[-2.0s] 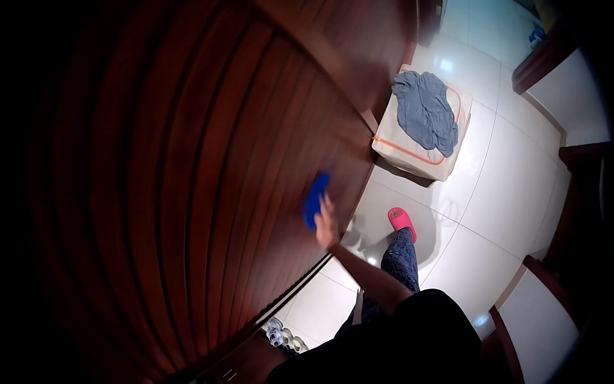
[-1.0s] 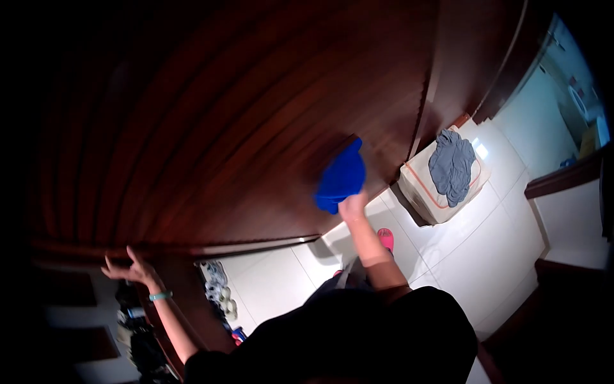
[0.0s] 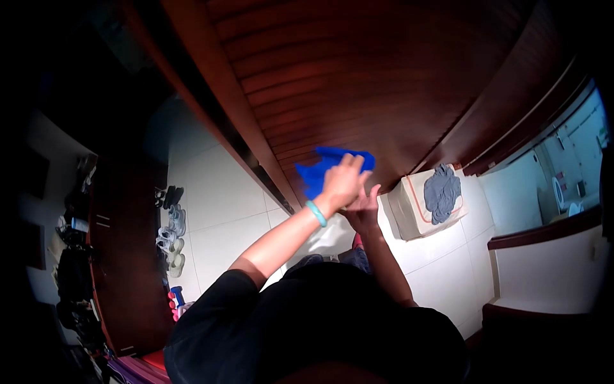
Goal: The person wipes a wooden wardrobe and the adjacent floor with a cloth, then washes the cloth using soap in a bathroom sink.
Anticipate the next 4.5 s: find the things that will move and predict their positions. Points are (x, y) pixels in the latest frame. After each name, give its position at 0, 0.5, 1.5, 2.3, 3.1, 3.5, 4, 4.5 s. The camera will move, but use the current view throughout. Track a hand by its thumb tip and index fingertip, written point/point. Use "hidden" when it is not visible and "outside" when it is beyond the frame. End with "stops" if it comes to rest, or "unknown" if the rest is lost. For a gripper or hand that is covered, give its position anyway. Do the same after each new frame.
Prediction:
blue cloth: (329, 170) (349, 138) (329, 124) (269, 94) (421, 108) (289, 124) (338, 138) (318, 155)
slatted wooden sliding wardrobe door: (369, 82) (369, 82) (369, 82) (369, 82) (369, 82) (347, 122) (343, 140) (339, 135)
left hand: (370, 173)/(359, 166) (253, 153)/(242, 142) (267, 146)/(241, 135) (258, 154)/(239, 139) (264, 147)/(245, 140) (270, 153)/(256, 151) (271, 155)/(230, 173) (260, 160)/(229, 163)
right hand: (379, 185)/(352, 175) (330, 146)/(350, 123) (319, 132)/(314, 125) (253, 119)/(244, 106) (413, 95)/(431, 87) (278, 138)/(268, 132) (317, 133)/(323, 122) (308, 158)/(302, 151)

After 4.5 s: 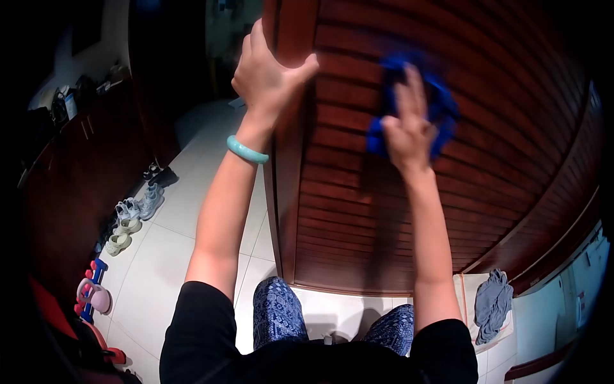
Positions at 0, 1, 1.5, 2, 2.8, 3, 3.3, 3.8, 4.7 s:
blue cloth: (418, 108) (407, 104) (335, 91) (321, 122) (352, 147) (347, 135) (483, 186) (492, 193) (487, 248)
left hand: (313, 58)/(261, 23) (314, 60)/(268, 20) (309, 125)/(259, 71) (251, 96)/(255, 61) (310, 77)/(257, 46) (308, 73)/(260, 43) (301, 70)/(252, 43) (293, 71)/(250, 44) (288, 72)/(253, 43)
right hand: (394, 115)/(396, 81) (386, 106)/(400, 76) (337, 127)/(299, 105) (309, 154)/(287, 123) (319, 168)/(320, 141) (327, 157)/(330, 125) (472, 188)/(477, 169) (474, 190)/(490, 172) (485, 249)/(495, 242)

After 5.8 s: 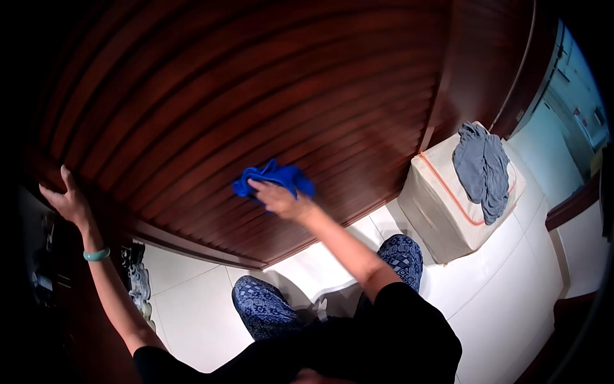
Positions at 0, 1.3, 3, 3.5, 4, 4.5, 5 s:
blue cloth: (275, 180) (388, 102) hidden (286, 246) (273, 222) (294, 184) (385, 157)
right hand: (264, 207)/(256, 188) (387, 94)/(405, 76) unknown

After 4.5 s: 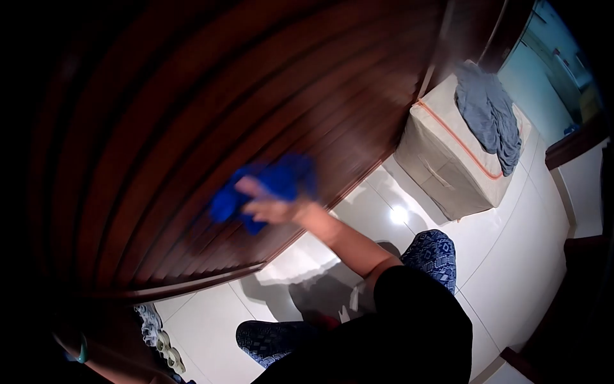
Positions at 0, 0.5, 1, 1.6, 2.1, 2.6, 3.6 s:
blue cloth: (269, 190) (386, 116) (389, 127) (381, 142) (385, 145) (265, 255) (263, 233)
right hand: (256, 215)/(241, 202) (392, 117)/(400, 103) (397, 122)/(406, 113) (389, 141)/(388, 135) (396, 142)/(388, 135) (273, 242)/(271, 240) (247, 249)/(246, 236)

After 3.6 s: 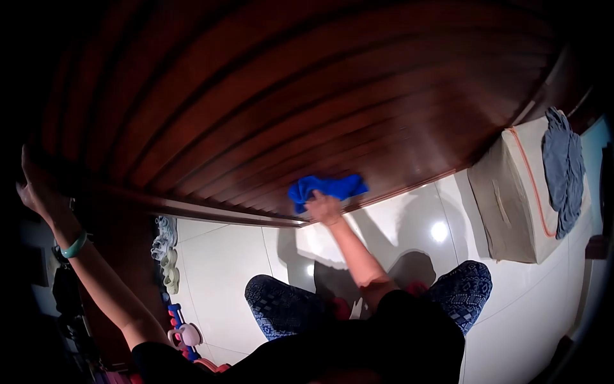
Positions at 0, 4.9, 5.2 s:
blue cloth: (326, 189) (459, 178) (438, 200)
right hand: (304, 199)/(308, 185) (474, 175)/(462, 159) (460, 198)/(448, 183)

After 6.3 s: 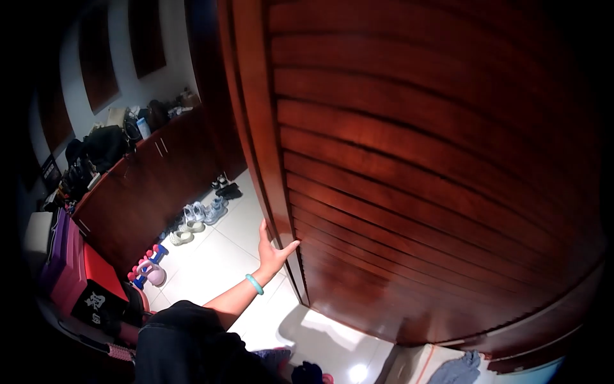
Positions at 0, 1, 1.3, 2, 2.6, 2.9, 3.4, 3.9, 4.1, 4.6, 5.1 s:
blue cloth: (307, 373) (306, 314) (297, 342) (224, 355) (208, 160) (274, 68) outside hidden hidden (274, 25) (290, 198)
left hand: (297, 243)/(267, 219) (275, 306)/(288, 273) (287, 354)/(303, 329) (231, 332)/(249, 310) (204, 169)/(219, 141) (270, 95)/(266, 58) outside unknown
right hand: (328, 357)/(323, 355) (329, 324)/(337, 289) (337, 334)/(332, 328) (229, 367)/(247, 351) (223, 202)/(235, 194) (243, 212)/(254, 207) (287, 242)/(293, 238) (314, 289)/(322, 288) (321, 311)/(327, 306) (307, 232)/(313, 228) (277, 243)/(282, 237)

